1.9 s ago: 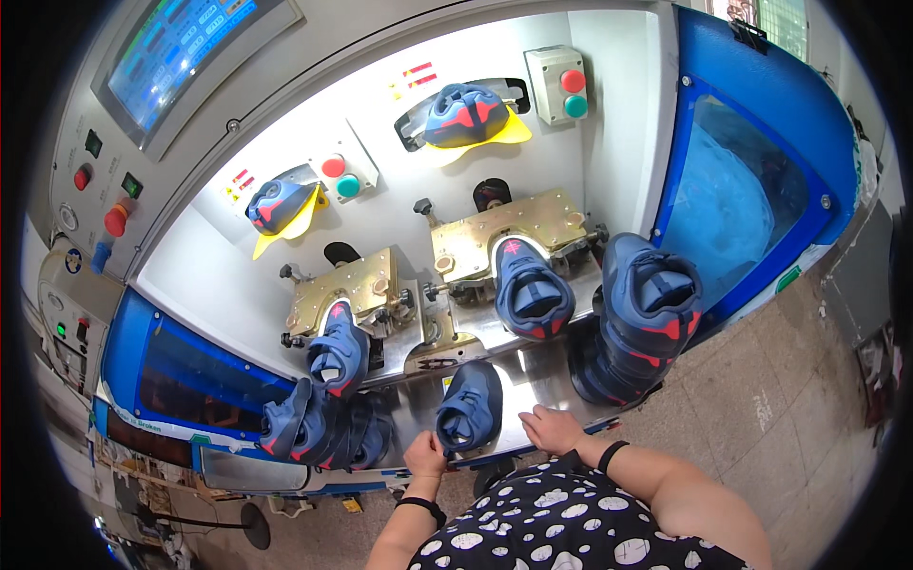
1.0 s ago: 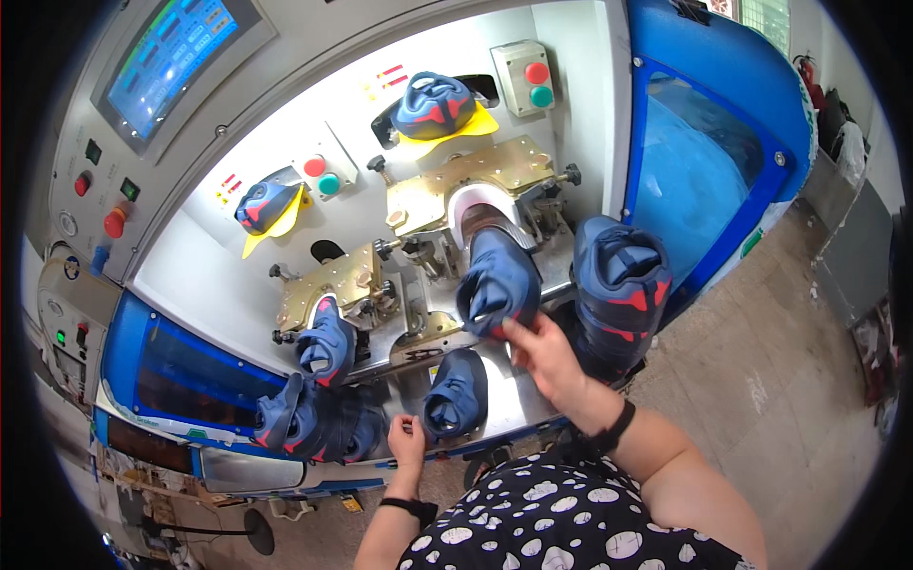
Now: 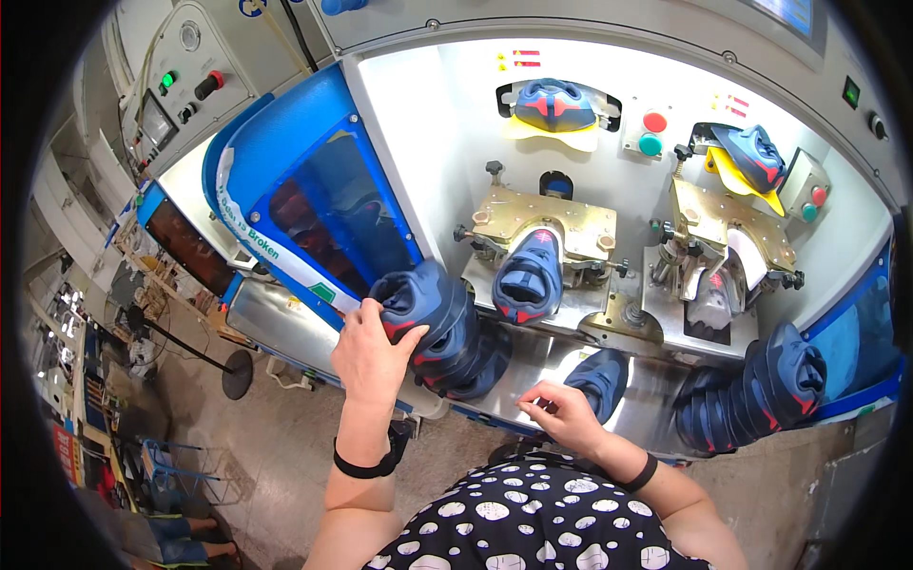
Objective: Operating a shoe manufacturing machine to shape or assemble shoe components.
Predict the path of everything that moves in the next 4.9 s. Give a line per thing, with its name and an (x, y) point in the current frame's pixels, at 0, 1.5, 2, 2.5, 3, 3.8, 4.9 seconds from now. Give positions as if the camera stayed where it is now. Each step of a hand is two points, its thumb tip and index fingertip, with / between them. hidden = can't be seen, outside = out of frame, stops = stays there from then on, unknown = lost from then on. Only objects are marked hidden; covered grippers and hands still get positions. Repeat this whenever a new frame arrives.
blue shoe upper with red trim: (750, 157) (719, 319) (715, 318) (714, 306) (715, 299) (707, 310) (707, 309)
left hand: (417, 333)/(379, 310) (608, 400)/(612, 400) (698, 339)/(702, 352) (694, 331)/(704, 346) (695, 335)/(700, 345) (693, 342)/(686, 366) (570, 402)/(556, 380)
right hand: (523, 407)/(524, 403) (693, 374)/(713, 374) (709, 353)/(727, 345) (708, 328)/(717, 304) (708, 324)/(720, 303) (696, 320)/(705, 302) (697, 323)/(710, 301)

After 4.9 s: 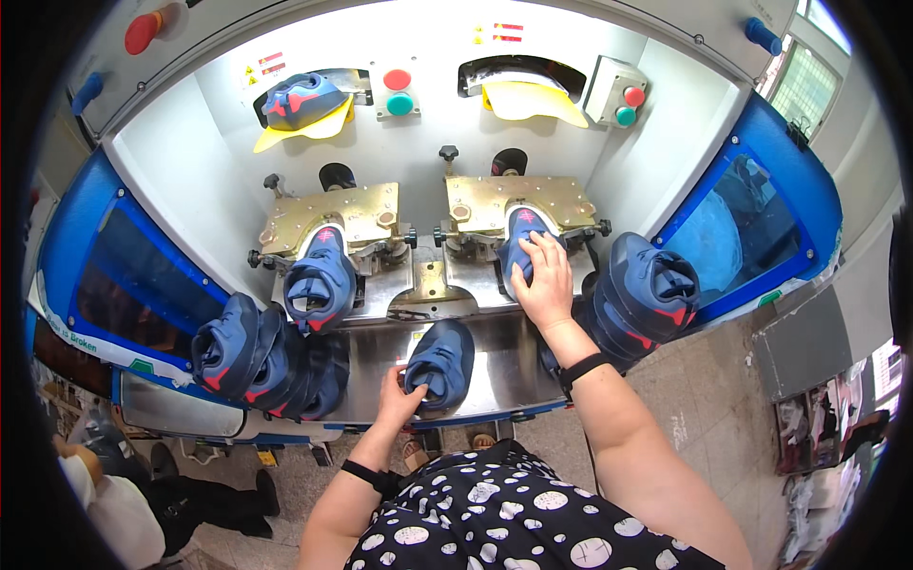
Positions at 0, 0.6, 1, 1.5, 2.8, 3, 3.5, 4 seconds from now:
blue shoe upper with red trim: (439, 366) (446, 371) (442, 371) (428, 330) (533, 79) (537, 77) stops
blue shoe upper with red trim: (320, 282) (320, 282) (320, 282) (320, 282) (320, 282) (347, 361) (368, 365) (410, 395)
left hand: (426, 384)/(405, 368) (427, 387)/(411, 382) (428, 380)/(426, 380) (431, 384)/(416, 337) (358, 359)/(366, 358) (365, 372)/(365, 372) (372, 369)/(357, 352) (407, 392)/(389, 373)
right hand: (518, 267)/(525, 241) (519, 269)/(528, 245) (520, 268)/(529, 245) (501, 355)/(521, 315) (538, 98)/(565, 74) (540, 88)/(571, 67) (598, 136)/(613, 111) (466, 310)/(456, 301)

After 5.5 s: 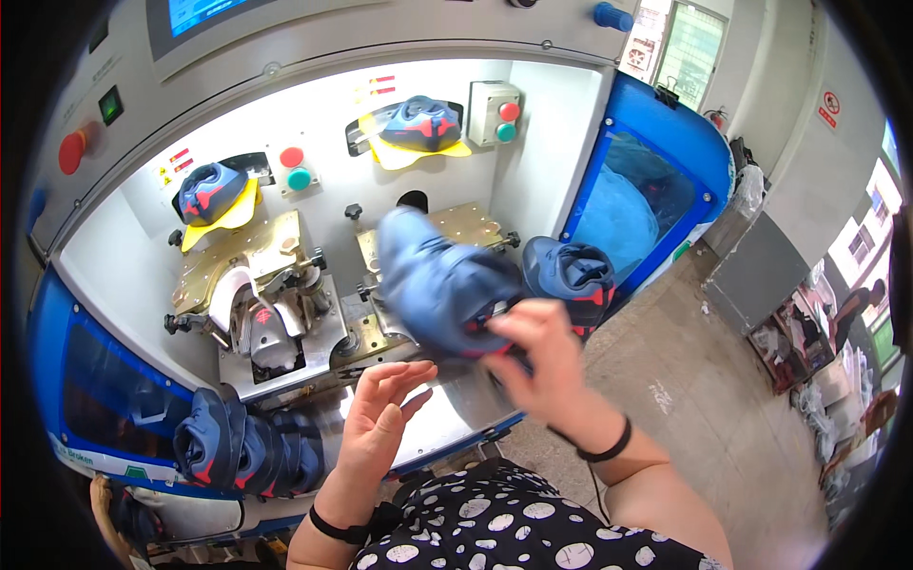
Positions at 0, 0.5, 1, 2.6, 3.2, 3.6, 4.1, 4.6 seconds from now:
blue shoe upper with red trim: (447, 288) (590, 256) (569, 253) stops
blue shoe upper with red trim: (211, 192) (211, 192) (211, 192) (235, 353) (243, 357) (240, 358) (229, 364) (240, 362)
left hand: (394, 407)/(402, 365) (422, 391)/(429, 376) (407, 392)/(413, 385) (249, 419)/(275, 402) (261, 382)/(279, 379) (266, 379)/(284, 375) (263, 380)/(282, 376) (272, 387)/(297, 388)
right hand: (491, 356)/(500, 324) (624, 270)/(625, 257) (607, 257)/(605, 243) (287, 411)/(282, 397) (272, 393)/(282, 372) (274, 386)/(283, 368) (254, 371)/(259, 342) (258, 381)/(263, 335)

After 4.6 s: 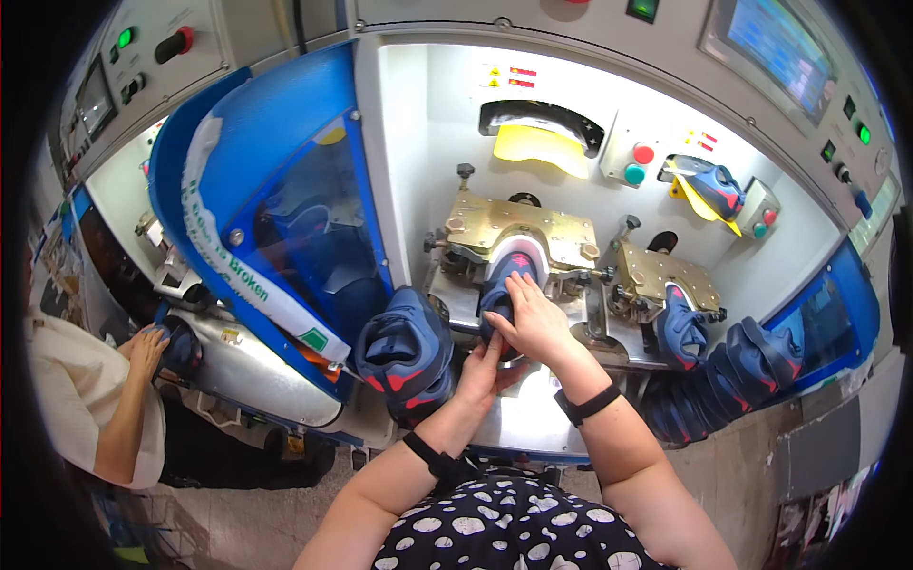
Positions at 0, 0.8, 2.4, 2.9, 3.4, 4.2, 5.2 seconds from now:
blue shoe upper with red trim: (763, 351) (763, 351) (763, 351) (758, 352) (752, 353) (734, 351) (642, 468)
stack of nested blue shoe uppers: (718, 385) (718, 385) (718, 385) (718, 385) (710, 377) (697, 373) (662, 438)
left hand: (494, 328)/(506, 340) (495, 339)/(501, 341) (652, 407)/(649, 366) (786, 390)/(805, 335) (755, 382)/(783, 349) (737, 387)/(731, 324) (664, 523)/(639, 449)
right hand: (490, 315)/(513, 278) (490, 333)/(516, 288) (670, 449)/(660, 443) (677, 417)/(654, 414) (684, 415)/(669, 401) (689, 421)/(664, 423) (681, 432)/(667, 424)

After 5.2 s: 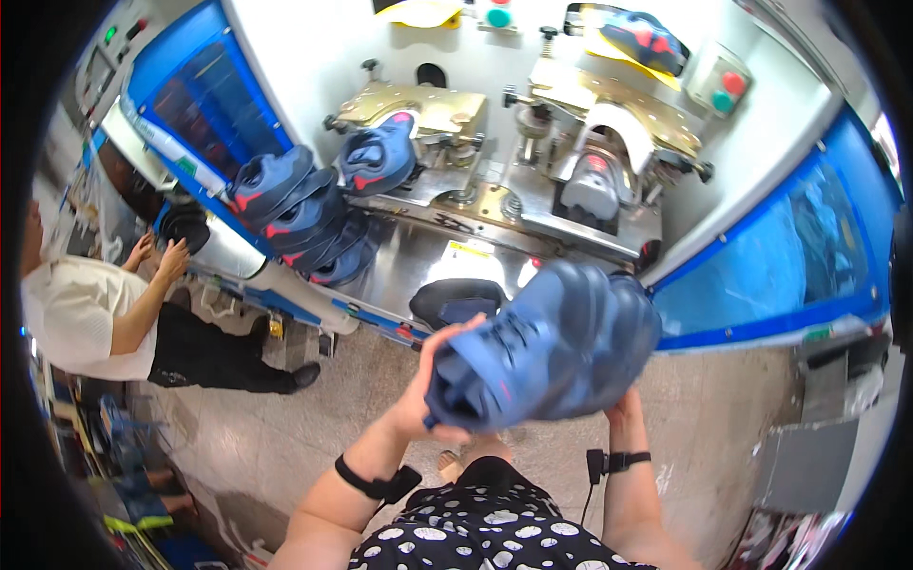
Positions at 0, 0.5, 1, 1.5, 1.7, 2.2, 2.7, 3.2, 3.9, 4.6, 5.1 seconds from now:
blue shoe upper with red trim: (492, 363) (349, 501) outside hidden hidden hidden hidden hidden hidden hidden hidden
stack of nested blue shoe uppers: (559, 346) (427, 402) outside outside hidden hidden hidden hidden hidden hidden hidden
left hand: (468, 444)/(457, 319) outside/(239, 478) unknown
right hand: (613, 358)/(603, 345) (516, 350)/(500, 340) outside/(315, 566) outside outside unknown

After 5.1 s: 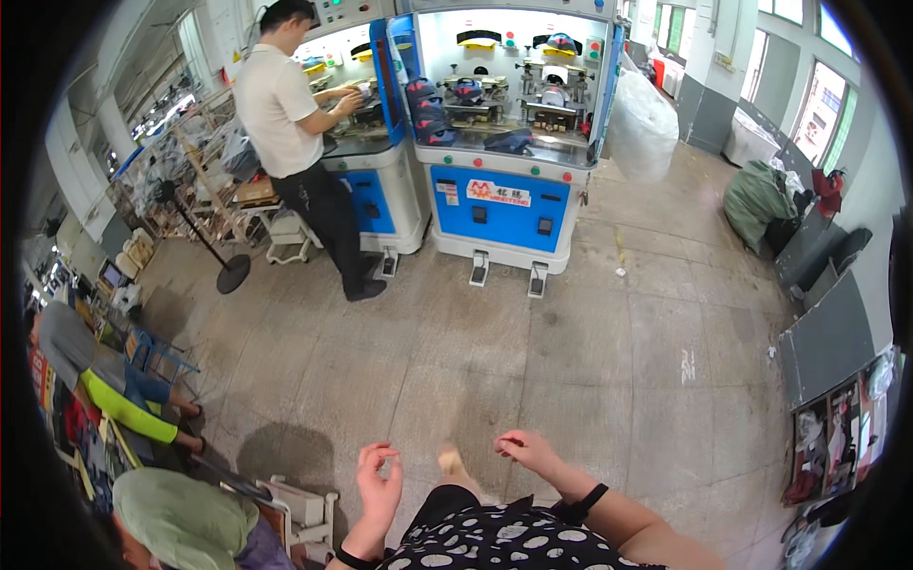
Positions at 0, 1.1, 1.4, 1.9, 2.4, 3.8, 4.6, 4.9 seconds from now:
blue shoe upper with red trim: (508, 141) (508, 141) (498, 138) (429, 67) (427, 81) stops
blue shoe upper with red trim: (561, 44) (561, 44) (561, 44) (561, 44) (561, 44) (556, 57) (551, 94) (551, 95)
left hand: (393, 459)/(392, 454) (455, 162)/(455, 161) (459, 137)/(455, 135) (438, 82)/(425, 66) (424, 86)/(418, 76) (471, 106)/(471, 104) (541, 99)/(550, 107) (542, 98)/(550, 108)
right hand: (501, 442)/(496, 442) (518, 140)/(518, 128) (509, 140)/(510, 139) (450, 81)/(442, 83) (473, 152)/(473, 153) (552, 67)/(561, 65) (544, 98)/(554, 97) (545, 98)/(555, 97)

